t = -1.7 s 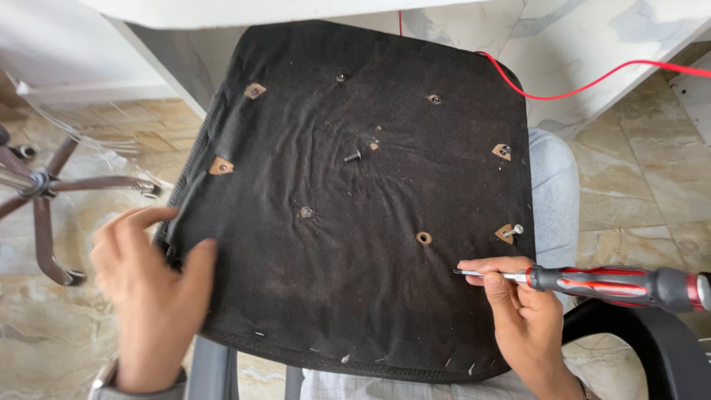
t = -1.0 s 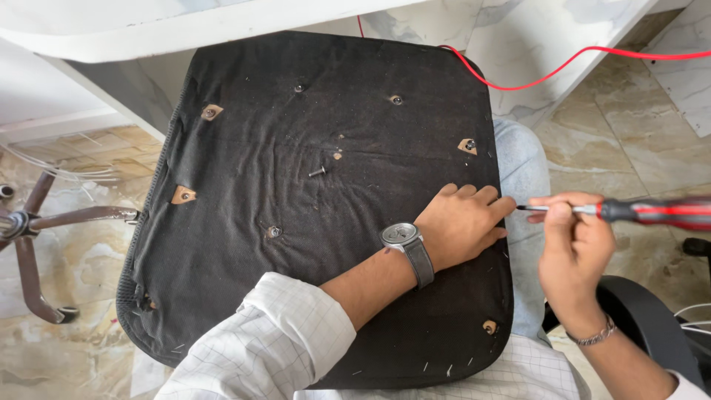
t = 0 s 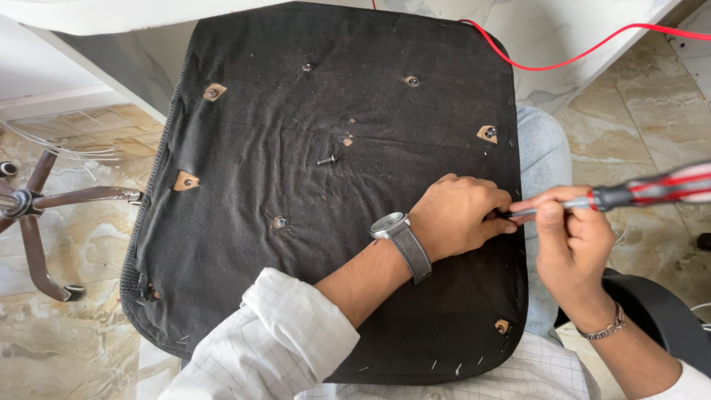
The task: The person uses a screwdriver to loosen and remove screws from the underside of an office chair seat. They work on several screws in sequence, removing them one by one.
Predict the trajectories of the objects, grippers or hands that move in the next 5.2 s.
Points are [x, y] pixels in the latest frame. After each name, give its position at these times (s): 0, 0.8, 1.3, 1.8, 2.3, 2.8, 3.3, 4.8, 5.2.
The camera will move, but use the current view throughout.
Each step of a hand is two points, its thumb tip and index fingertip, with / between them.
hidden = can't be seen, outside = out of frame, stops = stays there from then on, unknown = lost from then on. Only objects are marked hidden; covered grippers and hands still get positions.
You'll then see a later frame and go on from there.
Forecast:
red and grey screwdriver: [628, 196] [601, 193] [622, 179] [613, 157] [596, 168] [590, 164] [586, 171] [596, 159] [593, 152]
left hand: [513, 231]/[501, 218] [508, 226]/[500, 217] stops
right hand: [545, 204]/[537, 207] [528, 201]/[520, 207] [543, 194]/[530, 200] [531, 188]/[519, 196] [522, 201]/[514, 198] [509, 206]/[514, 200] [514, 205]/[506, 202] [520, 200]/[509, 196] [521, 199]/[511, 196]

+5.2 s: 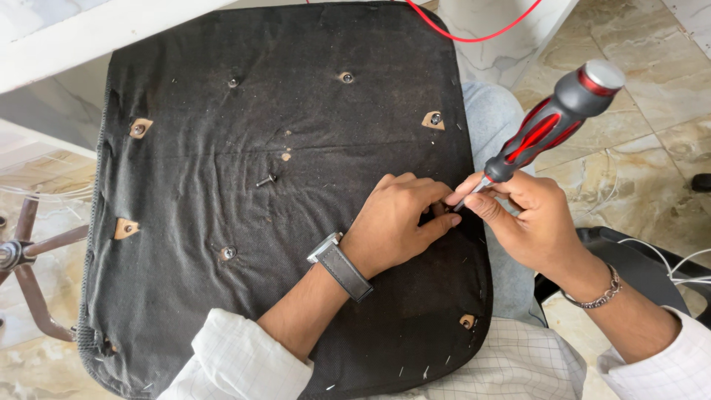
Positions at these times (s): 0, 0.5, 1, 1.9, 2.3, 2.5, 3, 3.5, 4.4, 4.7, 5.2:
red and grey screwdriver: [533, 138] [527, 137] [535, 148] [525, 135] [537, 157] [530, 135] [522, 138] [537, 143] [532, 168] [528, 149] [510, 140]
right hand: [469, 198]/[461, 194] [475, 197]/[462, 188] [470, 198]/[463, 197] [469, 199]/[463, 190] [463, 204]/[458, 201] [468, 195]/[460, 188] [468, 197]/[460, 189] [470, 196]/[457, 186] [456, 210]/[456, 203] [467, 202]/[450, 186] [459, 205]/[453, 203]

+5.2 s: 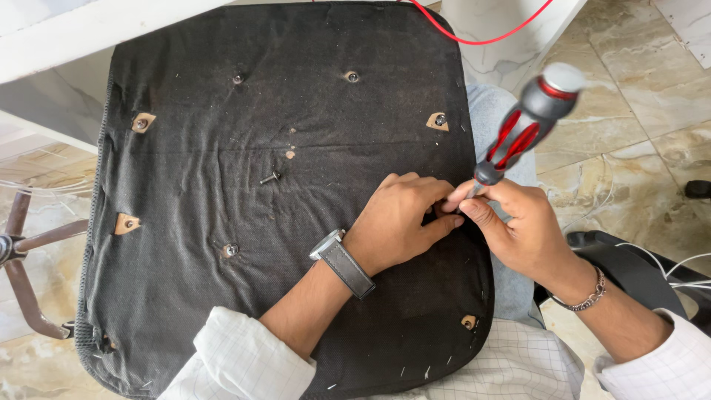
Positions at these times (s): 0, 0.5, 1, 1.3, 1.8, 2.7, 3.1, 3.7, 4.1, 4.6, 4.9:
red and grey screwdriver: [512, 141] [527, 152] [517, 140] [509, 172] [507, 179] [534, 148] [528, 145] [519, 147] [526, 161] [525, 148] [528, 146]
right hand: [461, 204]/[455, 203] [466, 203]/[456, 193] [466, 199]/[456, 195] [454, 215]/[455, 203] [452, 216]/[457, 203] [469, 196]/[455, 187] [460, 200]/[459, 195] [463, 201]/[457, 188] [458, 209]/[460, 204] [464, 200]/[457, 200] [468, 199]/[457, 194]

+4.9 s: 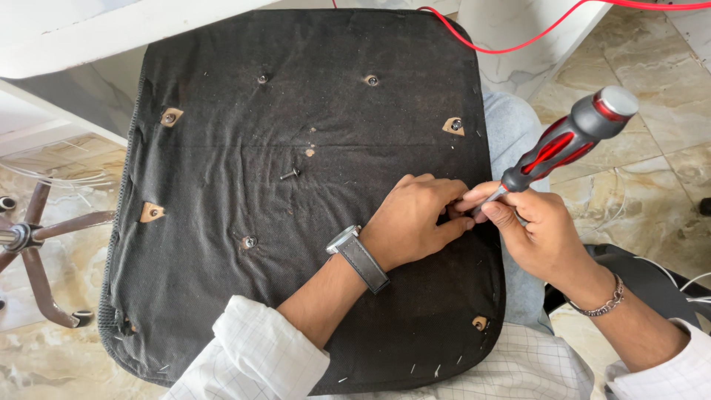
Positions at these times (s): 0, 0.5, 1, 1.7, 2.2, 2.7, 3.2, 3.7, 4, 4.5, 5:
red and grey screwdriver: [548, 152] [541, 146] [548, 136] [539, 152] [516, 172] [512, 173] [527, 180] [513, 183] [499, 177] [542, 174] [482, 174]
right hand: [485, 203]/[473, 198] [486, 199]/[471, 191] [489, 199]/[473, 192] [483, 204]/[471, 192] [471, 216]/[461, 203] [466, 218]/[463, 206] [464, 220]/[464, 212] [461, 221]/[468, 213] [467, 217]/[464, 208] [470, 212]/[465, 202] [463, 217]/[477, 212]

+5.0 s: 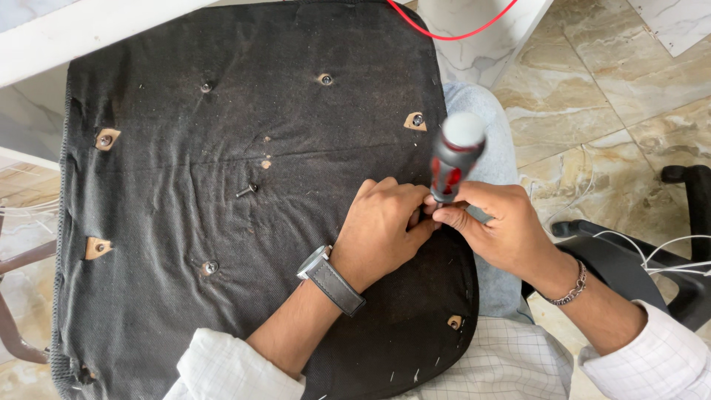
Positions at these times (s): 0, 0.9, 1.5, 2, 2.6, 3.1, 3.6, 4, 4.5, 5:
red and grey screwdriver: [450, 172] [489, 163] [488, 144] [490, 160] [486, 159] [474, 170] [482, 175] [453, 174] [477, 164] [482, 167]
right hand: [434, 218]/[449, 211] [439, 210]/[441, 203] [445, 202]/[437, 197] [442, 211]/[433, 197] [443, 212]/[436, 205] [438, 217]/[435, 209] [442, 218]/[432, 209] [436, 220]/[433, 202] [442, 210]/[441, 200] [441, 211]/[436, 207]

